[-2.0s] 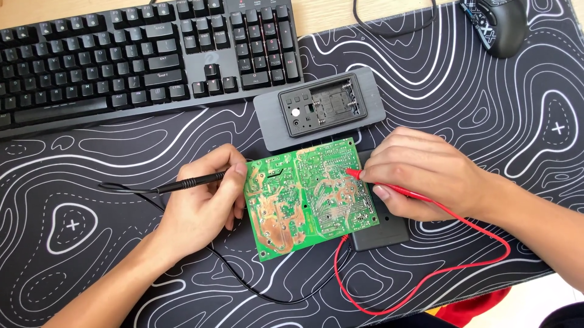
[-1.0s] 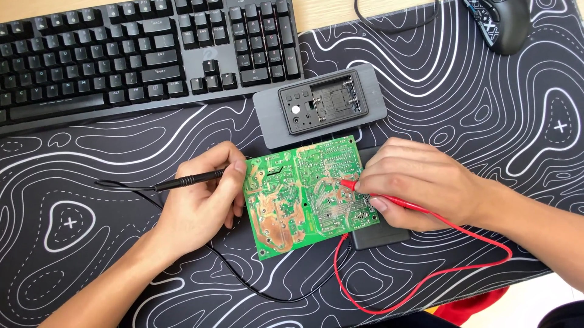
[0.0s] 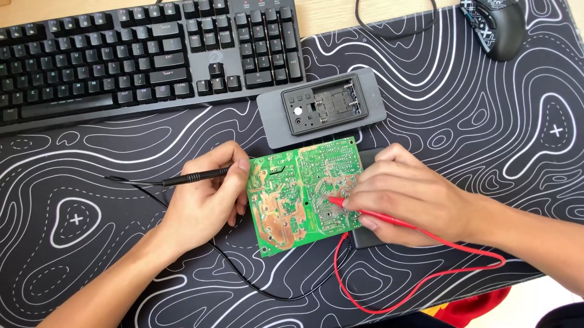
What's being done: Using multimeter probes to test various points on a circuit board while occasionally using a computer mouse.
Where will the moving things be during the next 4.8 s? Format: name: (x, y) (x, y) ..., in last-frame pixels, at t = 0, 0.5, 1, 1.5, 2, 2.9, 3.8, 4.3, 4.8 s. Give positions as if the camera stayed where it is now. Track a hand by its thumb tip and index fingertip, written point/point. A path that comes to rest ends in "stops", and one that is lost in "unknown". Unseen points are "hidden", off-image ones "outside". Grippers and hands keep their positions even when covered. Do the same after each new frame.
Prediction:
red multimeter probe: (370, 213) (367, 228) (364, 231) (376, 233) (383, 234) (403, 220) (393, 207) (391, 201) (389, 210)
black multimeter probe: (200, 176) (200, 176) (201, 175) (200, 176) (200, 175) (199, 176) (200, 161) (200, 162) (206, 166)
right hand: (361, 219)/(348, 209) (359, 235)/(344, 220) (356, 239)/(341, 225) (366, 234)/(352, 227) (375, 230)/(363, 228) (392, 217)/(383, 220) (378, 206)/(369, 205) (374, 201)/(367, 200) (375, 213)/(364, 208)

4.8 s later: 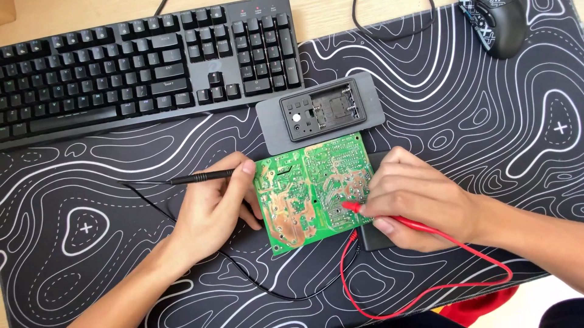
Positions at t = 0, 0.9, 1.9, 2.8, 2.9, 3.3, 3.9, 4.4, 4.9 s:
red multimeter probe: (387, 217) (380, 228) (369, 225) (351, 231) (350, 233) (346, 229) (339, 217) (354, 217) (365, 213)
black multimeter probe: (208, 176) (209, 157) (202, 180) (208, 184) (207, 184) (208, 184) stops
left hand: (250, 165)/(253, 191) (243, 165)/(252, 163) (248, 164)/(247, 201) (251, 165)/(250, 191) stops
right hand: (373, 219)/(363, 214) (373, 234)/(360, 225) (360, 233)/(349, 222) (354, 245)/(327, 224) (355, 247)/(326, 229) (352, 246)/(322, 225) (347, 229)/(317, 212) (361, 232)/(333, 212) (371, 225)/(343, 208)

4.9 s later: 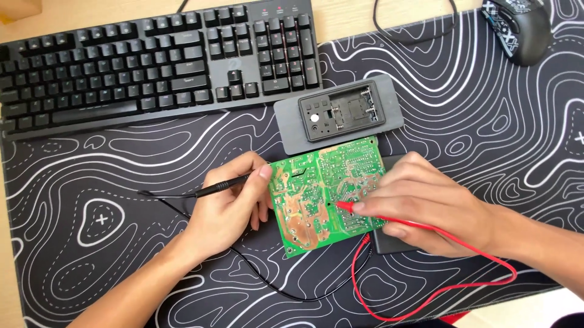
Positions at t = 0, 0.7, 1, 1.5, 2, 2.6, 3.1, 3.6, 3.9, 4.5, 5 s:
red multimeter probe: (381, 216) (387, 202) (388, 200) (393, 198) (394, 200) (400, 198) (397, 192) (398, 202) (395, 213) (396, 216) (398, 217)
right hand: (388, 228)/(359, 210) (392, 213)/(362, 197) (388, 210)/(363, 195) (393, 207)/(370, 193) (394, 207)/(372, 197) (398, 206)/(376, 195) (397, 201)/(376, 191) (397, 215)/(378, 195) (389, 220)/(372, 201) (387, 221)/(377, 199) (390, 221)/(378, 200)

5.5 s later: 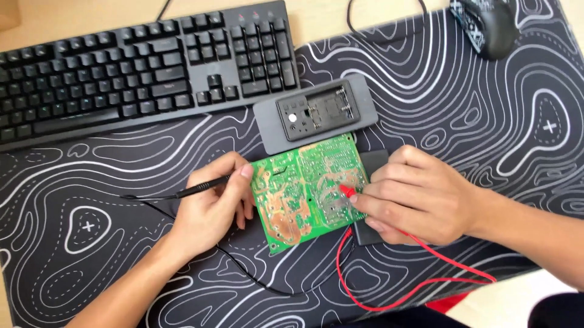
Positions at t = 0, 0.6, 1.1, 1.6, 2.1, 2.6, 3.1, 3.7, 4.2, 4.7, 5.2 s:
red multimeter probe: (376, 212) (379, 204) (378, 195) (379, 185) (380, 191) (376, 179) (377, 182) (372, 178) (373, 175) (372, 173) (373, 163)
right hand: (369, 216)/(355, 198) (372, 211)/(359, 197) (373, 202)/(360, 189) (374, 190)/(358, 184) (378, 197)/(360, 189) (378, 182)/(355, 181) (378, 185)/(356, 181) (376, 178)/(355, 178) (376, 172)/(356, 174) (376, 167)/(356, 172) (379, 151)/(363, 165)

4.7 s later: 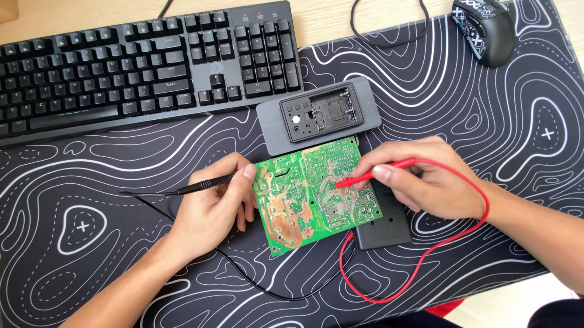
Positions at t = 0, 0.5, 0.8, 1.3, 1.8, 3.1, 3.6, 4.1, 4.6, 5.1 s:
red multimeter probe: (373, 174) (375, 164) (376, 167) (379, 176) (378, 184) (369, 190) (364, 199) (365, 199) (360, 212) (334, 203)
right hand: (377, 169)/(357, 173) (381, 153)/(364, 167) (380, 153)/(365, 170) (380, 162)/(368, 180) (379, 172)/(366, 189) (376, 183)/(353, 195) (370, 197)/(344, 204) (371, 208)/(347, 196) (363, 225)/(340, 210) (338, 213)/(313, 201)

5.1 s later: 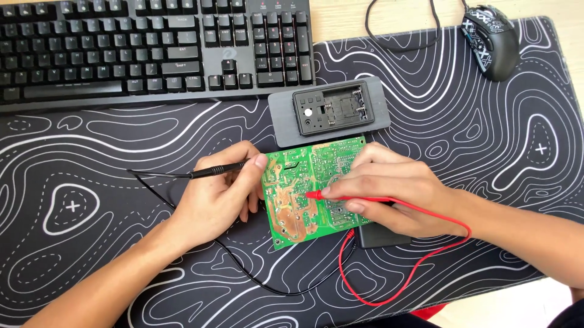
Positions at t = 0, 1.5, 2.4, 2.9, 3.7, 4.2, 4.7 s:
red multimeter probe: (348, 197) (350, 202) (354, 190) (353, 185) (350, 188) (345, 186) (337, 196)
right hand: (351, 206)/(326, 194) (353, 212)/(328, 198) (355, 202)/(333, 187) (352, 195)/(332, 179) (349, 197)/(330, 178) (344, 195)/(323, 175) (335, 205)/(313, 187)

